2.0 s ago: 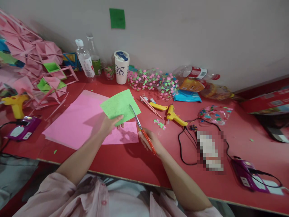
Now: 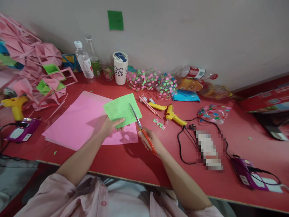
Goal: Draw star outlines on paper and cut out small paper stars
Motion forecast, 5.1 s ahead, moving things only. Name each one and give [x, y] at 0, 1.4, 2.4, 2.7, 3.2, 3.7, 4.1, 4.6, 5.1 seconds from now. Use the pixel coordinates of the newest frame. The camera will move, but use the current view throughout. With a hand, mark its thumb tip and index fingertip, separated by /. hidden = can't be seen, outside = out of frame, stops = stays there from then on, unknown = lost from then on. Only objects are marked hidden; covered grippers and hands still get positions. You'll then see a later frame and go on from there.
green paper sheet: [123, 110] [125, 113] [127, 116] [126, 115] [109, 101] [115, 103] [115, 104] [114, 104] [116, 106]
left hand: [126, 119]/[125, 122] [129, 121]/[126, 124] [130, 124]/[128, 126] [130, 124]/[128, 128] [116, 111]/[113, 109] [120, 113]/[120, 119] stops
right hand: [137, 131]/[141, 137] [138, 130]/[141, 137] [139, 128]/[141, 135] [140, 126]/[141, 133] [136, 134]/[143, 139] [135, 134]/[141, 140] stops

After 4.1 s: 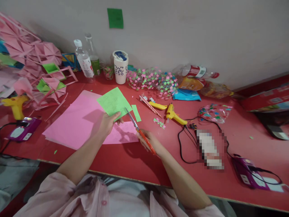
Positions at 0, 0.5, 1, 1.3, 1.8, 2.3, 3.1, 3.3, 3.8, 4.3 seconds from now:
green paper sheet: [115, 103] [114, 103] [117, 105] [118, 106] [118, 107] [119, 108] [120, 109] [121, 109] [123, 111] [124, 112]
left hand: [121, 113]/[121, 117] [121, 113]/[122, 118] [122, 114]/[122, 119] [124, 115]/[123, 120] [126, 115]/[125, 120] [127, 116]/[126, 121] [126, 114]/[126, 120] [125, 114]/[126, 120] [128, 116]/[128, 120] [128, 116]/[127, 120]

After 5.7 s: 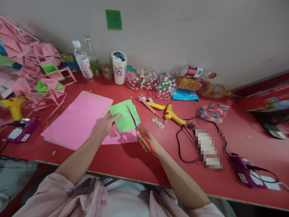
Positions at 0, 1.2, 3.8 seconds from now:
green paper sheet: [123, 115] [124, 120] [117, 105]
left hand: [121, 113]/[121, 114] [125, 119]/[122, 122] [119, 113]/[117, 110]

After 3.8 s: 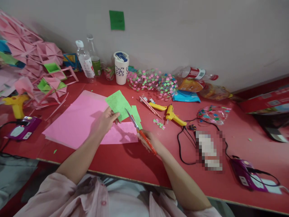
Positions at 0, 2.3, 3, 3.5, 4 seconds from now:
green paper sheet: [119, 105] [121, 109] [125, 109] [124, 109] [126, 111]
left hand: [120, 113]/[118, 110] [119, 110]/[120, 111] [123, 109]/[123, 109] [122, 109]/[123, 109] [124, 111]/[125, 111]

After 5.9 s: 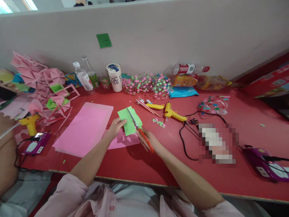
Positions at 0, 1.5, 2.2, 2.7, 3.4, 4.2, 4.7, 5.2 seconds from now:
green paper sheet: [128, 121] [116, 108] [116, 108] [116, 108] [117, 108] [118, 109] [120, 110] [119, 111]
left hand: [128, 119]/[127, 123] [118, 114]/[118, 118] [118, 114]/[119, 118] [118, 114]/[119, 118] [118, 114]/[119, 118] [121, 115]/[120, 118] [122, 116]/[122, 119] [118, 113]/[119, 118]
right hand: [134, 130]/[139, 137] [132, 139]/[143, 140] [133, 134]/[140, 139] stops

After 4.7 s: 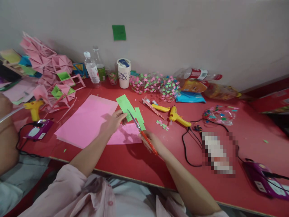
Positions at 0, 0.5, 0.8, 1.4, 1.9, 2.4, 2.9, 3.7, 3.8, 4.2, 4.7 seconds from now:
green paper sheet: [126, 107] [125, 108] [126, 110] [128, 112] [128, 112] [128, 112] [127, 111] [127, 111] [127, 110] [127, 111] [128, 114]

